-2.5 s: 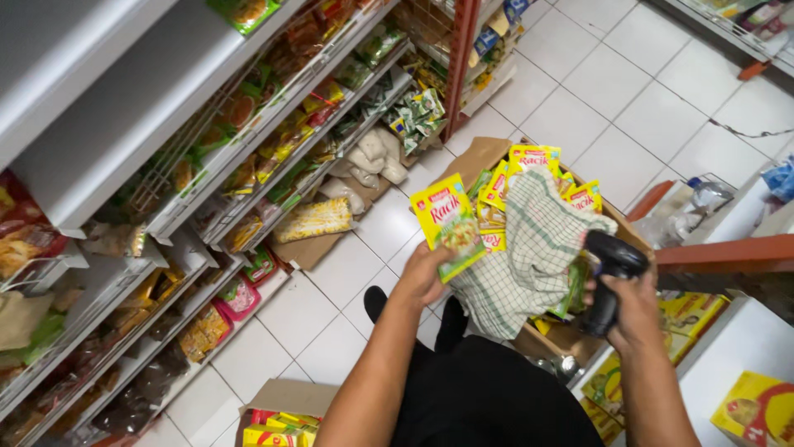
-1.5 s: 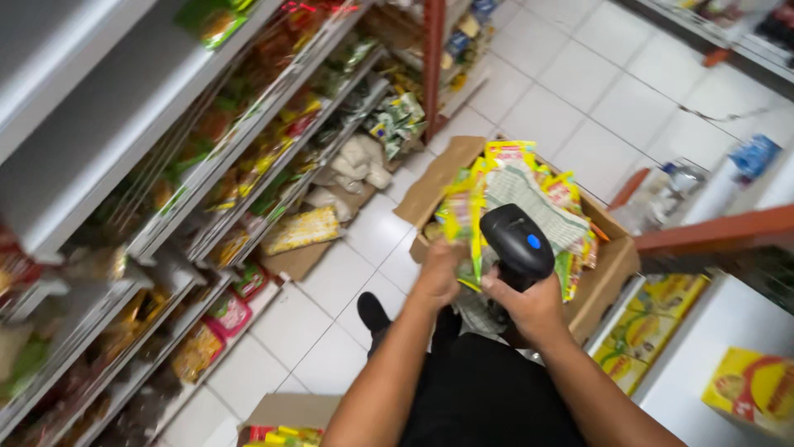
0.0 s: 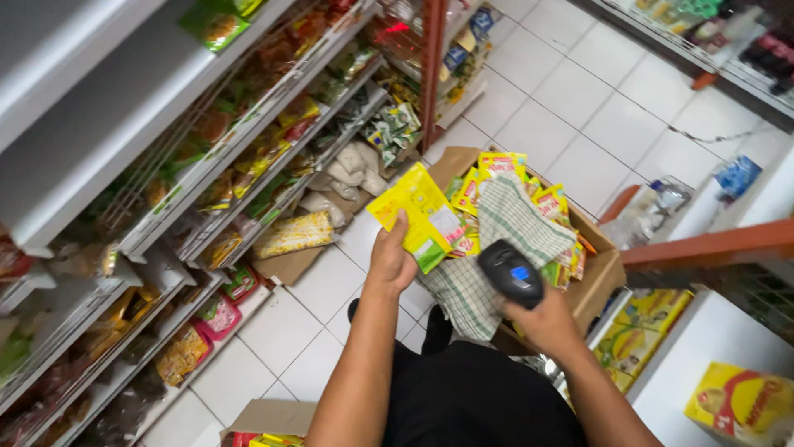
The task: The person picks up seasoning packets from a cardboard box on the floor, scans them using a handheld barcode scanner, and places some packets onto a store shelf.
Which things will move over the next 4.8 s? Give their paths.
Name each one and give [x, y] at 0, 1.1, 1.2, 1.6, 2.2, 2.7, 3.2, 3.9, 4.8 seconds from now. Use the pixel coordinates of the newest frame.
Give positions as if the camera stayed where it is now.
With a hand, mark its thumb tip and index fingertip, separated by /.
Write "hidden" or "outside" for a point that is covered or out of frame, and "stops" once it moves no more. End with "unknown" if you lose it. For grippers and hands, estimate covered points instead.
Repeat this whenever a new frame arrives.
yellow-green Racik seasoning packet: [417, 216] [349, 214] [346, 193] [268, 193] [270, 105] [256, 13] [255, 20] [255, 20] hidden
black handheld barcode scanner: [511, 274] [556, 313] stops
white-green checkered cloth: [502, 246] [502, 246] [502, 246] [502, 246] [502, 246] [502, 246] [502, 246] [502, 246] [458, 279]
left hand: [403, 212]/[417, 200] [277, 207]/[304, 191] [265, 209]/[288, 195] [199, 196]/[226, 179] [198, 140]/[222, 135] [197, 127]/[221, 125] [200, 134]/[225, 132] [278, 214]/[294, 219] [438, 283]/[436, 266]
right hand: [509, 299]/[517, 278] [365, 234]/[365, 222] [337, 224]/[339, 211] [258, 219]/[260, 186] [278, 103]/[279, 90] outside [202, 12]/outside [291, 225]/[294, 211] [450, 313]/[455, 290]

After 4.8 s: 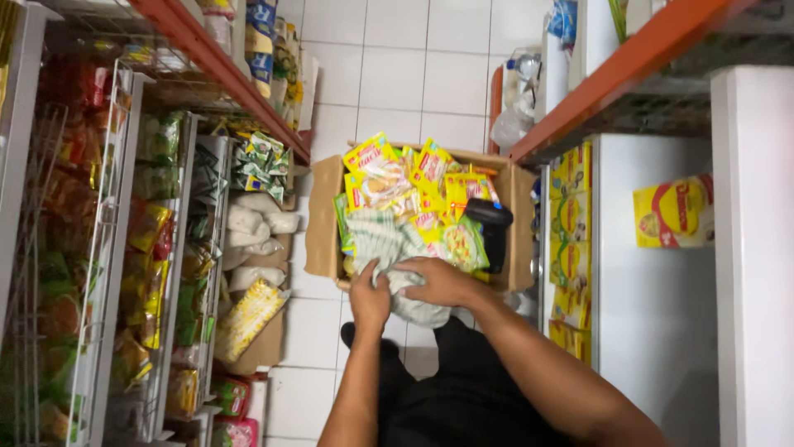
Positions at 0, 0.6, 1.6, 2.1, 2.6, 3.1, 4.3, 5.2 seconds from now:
white-green checkered cloth: [395, 263] [399, 241] [389, 243] stops
bunch of yellow Racik chicken seasoning packets: [469, 196] [453, 186] [474, 212] [504, 244] [490, 275] [494, 285] [434, 266] [481, 273]
left hand: [384, 272]/[373, 257] [382, 257]/[350, 250] [436, 202]/[451, 206] [487, 258]/[490, 223] [465, 268]/[480, 273] [459, 261]/[474, 253] [364, 259]/[401, 241] [417, 239]/[458, 232]
right hand: [410, 290]/[402, 267] [442, 161]/[444, 147] [503, 206]/[496, 198] [510, 233]/[503, 221] [497, 266]/[492, 257] [515, 288]/[508, 277] [574, 332]/[556, 312] [473, 253]/[472, 237]

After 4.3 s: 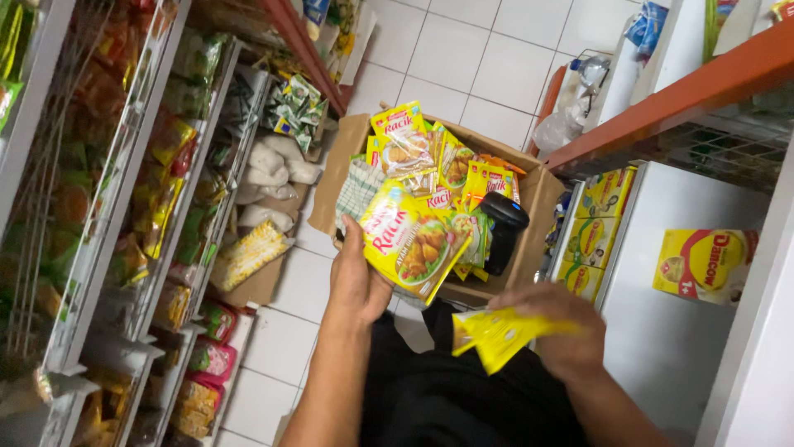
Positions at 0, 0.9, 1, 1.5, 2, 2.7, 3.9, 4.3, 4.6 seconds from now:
white-green checkered cloth: [360, 195] [360, 195] [360, 195] [360, 195] [360, 195] [360, 195] [360, 195] [360, 195] [373, 264]
bunch of yellow Racik chicken seasoning packets: [416, 242] [465, 260] [466, 258] [462, 259] [456, 242] [447, 237] [399, 232] [369, 232] [333, 246]
left hand: [351, 221]/[394, 212] [408, 213]/[453, 215] [410, 213]/[455, 215] [437, 227]/[463, 218] [422, 226]/[435, 225] [438, 242]/[442, 234] [368, 226]/[388, 211] [323, 234]/[350, 210] [294, 253]/[312, 228]
right hand: [535, 337]/[524, 314] [460, 238]/[464, 222] [459, 238]/[465, 222] [453, 236]/[468, 212] [467, 213]/[469, 221] [476, 209]/[467, 214] [468, 256]/[469, 238] [487, 220]/[506, 191] [384, 263]/[386, 241]

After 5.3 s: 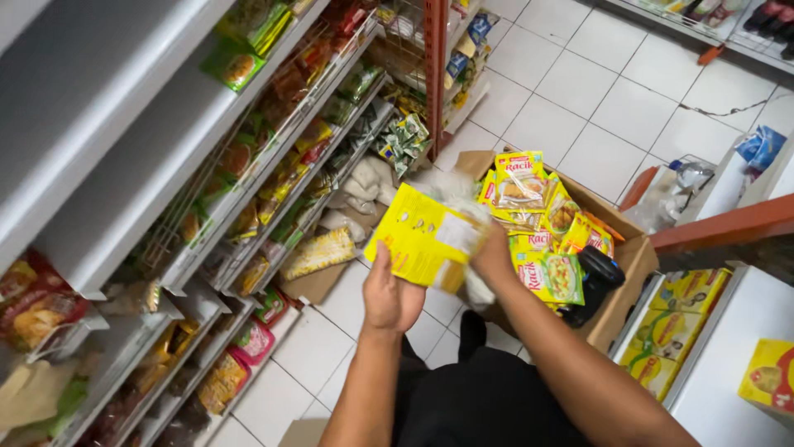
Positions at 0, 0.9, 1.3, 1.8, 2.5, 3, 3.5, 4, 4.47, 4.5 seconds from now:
black handheld barcode scanner: [594, 281] [594, 281] [594, 281] [594, 281] [587, 264] [573, 261] [559, 282] [512, 284] [569, 244] [569, 242]
white-green checkered cloth: [457, 223] [350, 227] [477, 273] [480, 212] [487, 199] stops
bunch of yellow Racik chicken seasoning packets: [423, 238] [381, 268] [395, 275] [385, 277] [411, 249] [401, 229] [378, 243] [390, 243] [404, 239] [403, 237]
left hand: [381, 242]/[413, 218] [358, 251]/[399, 227] [349, 257]/[409, 241] [344, 266]/[395, 240] [402, 252]/[412, 238] [386, 241]/[394, 230] [389, 220]/[413, 230] [396, 222]/[425, 230] [375, 240]/[392, 234] [372, 239]/[390, 235]
right hand: [467, 215]/[460, 213] [394, 254]/[412, 222] [575, 220]/[553, 206] [473, 246]/[497, 214] [580, 269]/[600, 250] [559, 273]/[587, 250] [557, 291]/[548, 259] [507, 312]/[512, 261] [557, 261]/[587, 226] [558, 256]/[589, 223]

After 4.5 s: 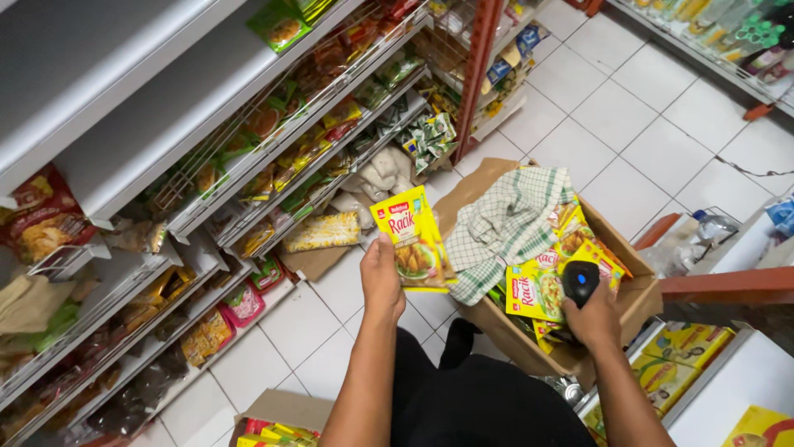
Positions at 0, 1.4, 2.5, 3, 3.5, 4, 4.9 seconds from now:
black handheld barcode scanner: [579, 283] hidden hidden [563, 277] [577, 291] [603, 310] [596, 283]
bunch of yellow Racik chicken seasoning packets: [414, 241] outside outside hidden hidden hidden hidden
yellow-green Racik seasoning packet: [536, 294] [536, 294] [536, 294] [536, 294] [536, 294] [541, 265] [519, 260]
left hand: [383, 235]/[401, 235] [330, 133]/[337, 133] [333, 157]/[341, 160] [419, 242]/[412, 230] [473, 292]/[469, 266] [508, 297]/[520, 270] [494, 288]/[499, 257]
right hand: [565, 295]/[604, 269] outside outside [460, 234]/[457, 237] [556, 314]/[580, 304] [589, 325]/[592, 330] [573, 299]/[587, 298]

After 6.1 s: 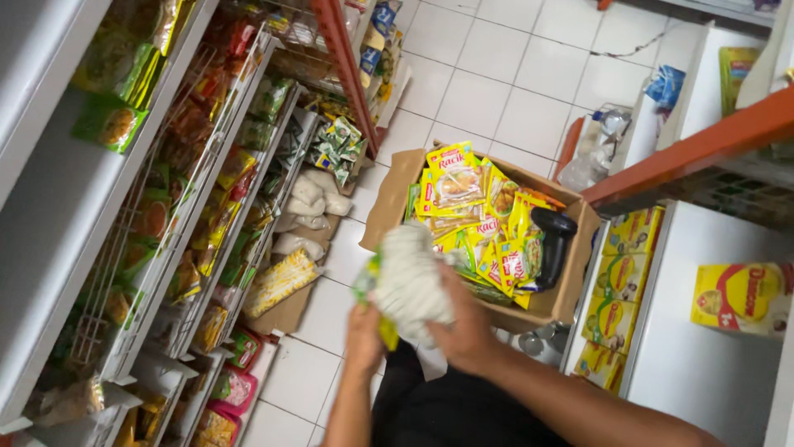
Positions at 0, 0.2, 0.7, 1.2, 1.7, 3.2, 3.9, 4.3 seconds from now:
white-green checkered cloth: [412, 286] [380, 288] [369, 299] [313, 297] [340, 321] [501, 291] [532, 266] [532, 266]
yellow-green Racik seasoning packet: [373, 298] [367, 299] [347, 303] [345, 304] [348, 319] [367, 262] [464, 243] [429, 237]
left hand: [369, 295]/[379, 293] [370, 298]/[384, 273] [309, 309]/[342, 281] [317, 303]/[349, 281] [332, 303]/[359, 278] [340, 268]/[353, 254] [423, 269]/[409, 237] [419, 239]/[422, 223]
right hand: [425, 313]/[437, 264] [369, 320]/[382, 262] [389, 258]/[397, 256] [365, 301]/[368, 274] [361, 305]/[368, 265] [478, 251]/[476, 242] [481, 235]/[466, 220] [540, 226]/[550, 223]

